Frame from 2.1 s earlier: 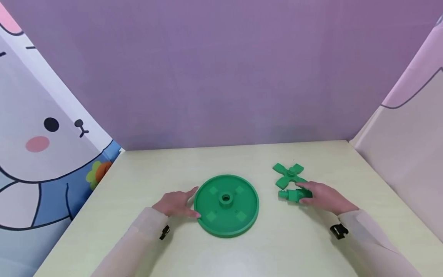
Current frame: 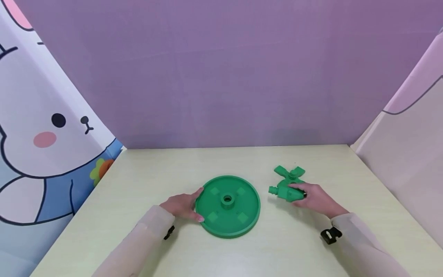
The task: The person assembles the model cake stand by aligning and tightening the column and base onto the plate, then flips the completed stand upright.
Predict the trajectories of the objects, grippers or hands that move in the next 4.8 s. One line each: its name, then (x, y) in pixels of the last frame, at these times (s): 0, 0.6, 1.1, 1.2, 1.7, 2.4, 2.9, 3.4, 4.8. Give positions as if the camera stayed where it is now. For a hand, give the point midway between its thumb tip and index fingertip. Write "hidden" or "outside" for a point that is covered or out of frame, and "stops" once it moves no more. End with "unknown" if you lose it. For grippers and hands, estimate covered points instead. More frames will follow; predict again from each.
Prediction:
green threaded column: (287, 193) (269, 196) (256, 193) (254, 192) (245, 192) (240, 191) (237, 190) (234, 189) (227, 193)
right hand: (288, 196) (271, 196) (259, 193) (257, 193) (247, 192) (242, 191) (237, 189) (232, 186) (220, 186)

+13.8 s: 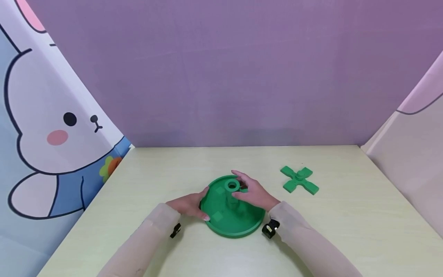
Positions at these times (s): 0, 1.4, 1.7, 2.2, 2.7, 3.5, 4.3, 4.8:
right hand: (230, 182) (231, 185) (231, 187) (232, 186) (232, 183) (229, 187) (239, 176) (275, 170)

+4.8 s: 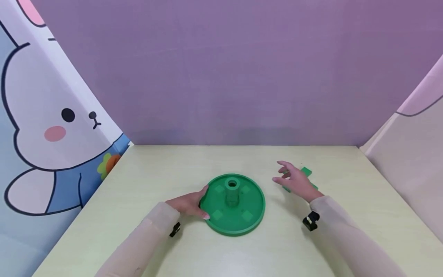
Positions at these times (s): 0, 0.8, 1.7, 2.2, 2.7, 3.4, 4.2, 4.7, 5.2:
green cross-shaped base: (302, 175) (302, 175) (298, 176) (296, 176) (297, 177) (292, 176) (277, 177) (261, 171) (253, 163)
right hand: (274, 170) (301, 176) (304, 182) (302, 184) (305, 183) (300, 181) (289, 177) (276, 173) (267, 168)

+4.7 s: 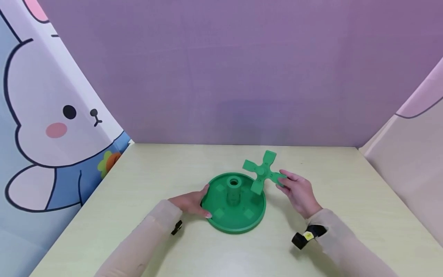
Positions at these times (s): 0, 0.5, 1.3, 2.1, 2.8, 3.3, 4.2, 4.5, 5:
green cross-shaped base: (264, 172) (256, 164) (242, 166) (238, 170) (235, 173) (235, 175) stops
right hand: (277, 174) (268, 169) (254, 172) (250, 173) (247, 179) (248, 182) (247, 188) stops

